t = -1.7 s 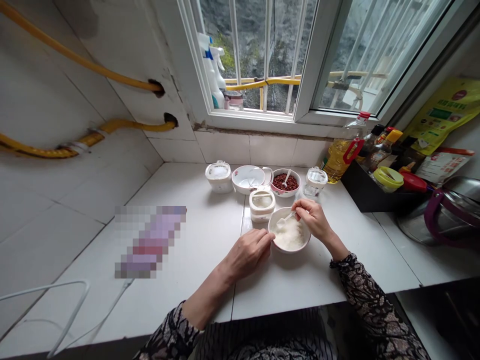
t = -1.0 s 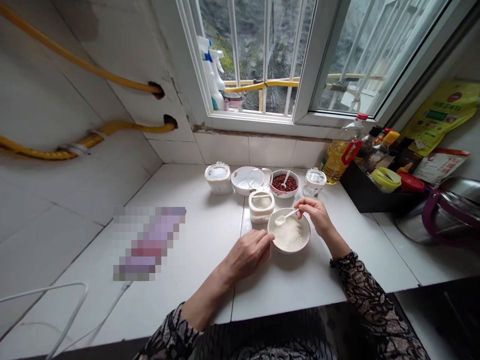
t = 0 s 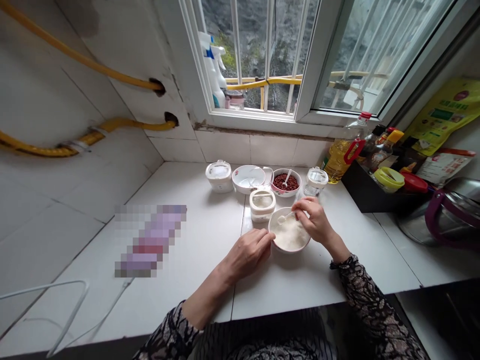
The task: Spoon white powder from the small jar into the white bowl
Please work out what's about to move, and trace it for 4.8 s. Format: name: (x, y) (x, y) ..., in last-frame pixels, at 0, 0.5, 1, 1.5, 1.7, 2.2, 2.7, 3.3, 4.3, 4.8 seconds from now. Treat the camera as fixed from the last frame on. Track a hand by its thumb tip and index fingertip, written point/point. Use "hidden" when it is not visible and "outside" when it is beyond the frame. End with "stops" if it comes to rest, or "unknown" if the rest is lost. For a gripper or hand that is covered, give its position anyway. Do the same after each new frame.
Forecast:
small white plastic spoon: (287, 217) (287, 219) (285, 201) (281, 201) (286, 214) (283, 224) (287, 222) (287, 206) (284, 224) (290, 217)
right hand: (296, 210)/(291, 214) (296, 209)/(292, 212) (300, 199)/(296, 199) (296, 204)/(290, 202) (297, 208)/(291, 211) (292, 215)/(288, 222) (297, 211)/(293, 217) (299, 201)/(296, 202) (292, 216)/(288, 222) (303, 208)/(297, 210)

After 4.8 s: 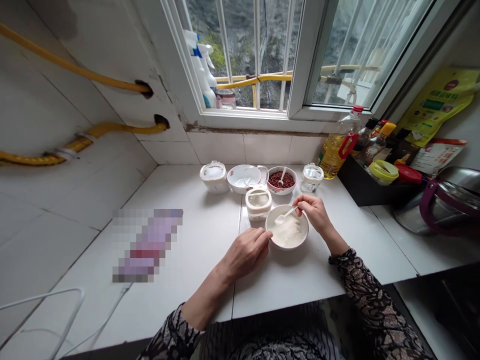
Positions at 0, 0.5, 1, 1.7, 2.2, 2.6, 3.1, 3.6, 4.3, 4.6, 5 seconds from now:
small white plastic spoon: (287, 214) (273, 197) (285, 214) (286, 213) (269, 197) (284, 204) (280, 221) (286, 213) (269, 197) (284, 217) (281, 221)
right hand: (299, 204)/(293, 207) (288, 197)/(284, 195) (295, 206)/(289, 211) (297, 203)/(293, 205) (283, 200)/(276, 199) (297, 198)/(292, 200) (289, 212)/(283, 218) (296, 203)/(293, 206) (287, 200)/(279, 202) (291, 210)/(286, 214) (290, 212)/(286, 217)

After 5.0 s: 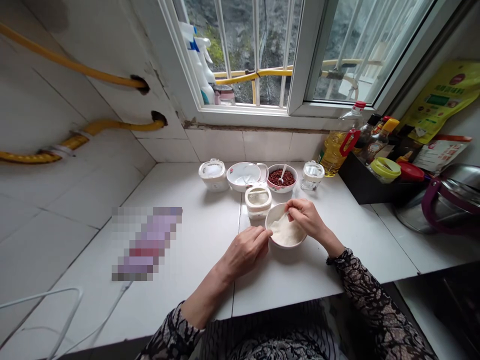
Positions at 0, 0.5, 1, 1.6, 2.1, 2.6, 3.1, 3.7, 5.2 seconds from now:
small white plastic spoon: (281, 219) (285, 212) (269, 196) (279, 222) (283, 217) (283, 205) (270, 196) (281, 219) (280, 191)
right hand: (290, 210)/(286, 215) (297, 202)/(293, 205) (283, 199)/(277, 199) (287, 212)/(281, 218) (294, 207)/(288, 211) (296, 198)/(292, 200) (286, 198)/(278, 199) (289, 210)/(284, 217) (295, 191)/(290, 191)

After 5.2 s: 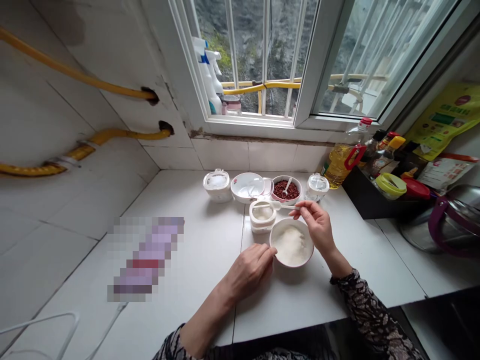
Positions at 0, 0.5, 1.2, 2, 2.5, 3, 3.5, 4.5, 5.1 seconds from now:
small white plastic spoon: (285, 207) (290, 220) (284, 237) (280, 206) (290, 220) (285, 237) (290, 229) (279, 209) (283, 237)
right hand: (300, 207)/(295, 207) (303, 215)/(299, 215) (293, 228)/(287, 234) (297, 208)/(290, 207) (304, 215)/(296, 219) (292, 230)/(286, 236) (301, 216)/(297, 220) (296, 215)/(286, 215) (289, 230)/(283, 237)

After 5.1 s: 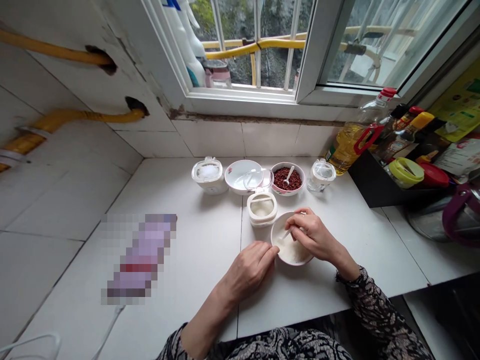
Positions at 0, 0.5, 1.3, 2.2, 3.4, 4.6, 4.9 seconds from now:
small white plastic spoon: (286, 234) (291, 225) (272, 211) (289, 230) (293, 209) (293, 224) (291, 214)
right hand: (293, 226)/(286, 234) (301, 214)/(297, 220) (290, 214)/(278, 215) (300, 221)/(295, 228) (311, 207)/(306, 208) (304, 212)/(301, 215) (305, 204)/(302, 206)

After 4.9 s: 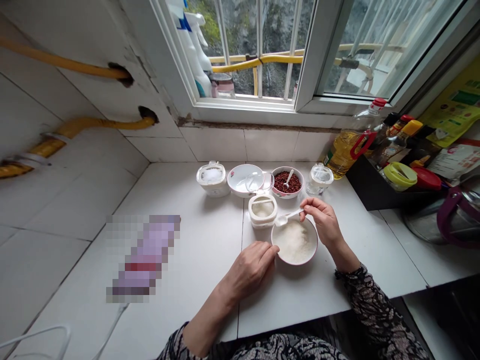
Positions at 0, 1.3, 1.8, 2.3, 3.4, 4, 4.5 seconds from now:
small white plastic spoon: (290, 215) (288, 234) (292, 224) (280, 205) (287, 230) (292, 220) (273, 209)
right hand: (304, 205)/(301, 207) (296, 223)/(289, 231) (301, 211)/(298, 216) (295, 208)/(289, 208) (295, 220)/(290, 226) (302, 209)/(298, 212) (291, 215)/(280, 217)

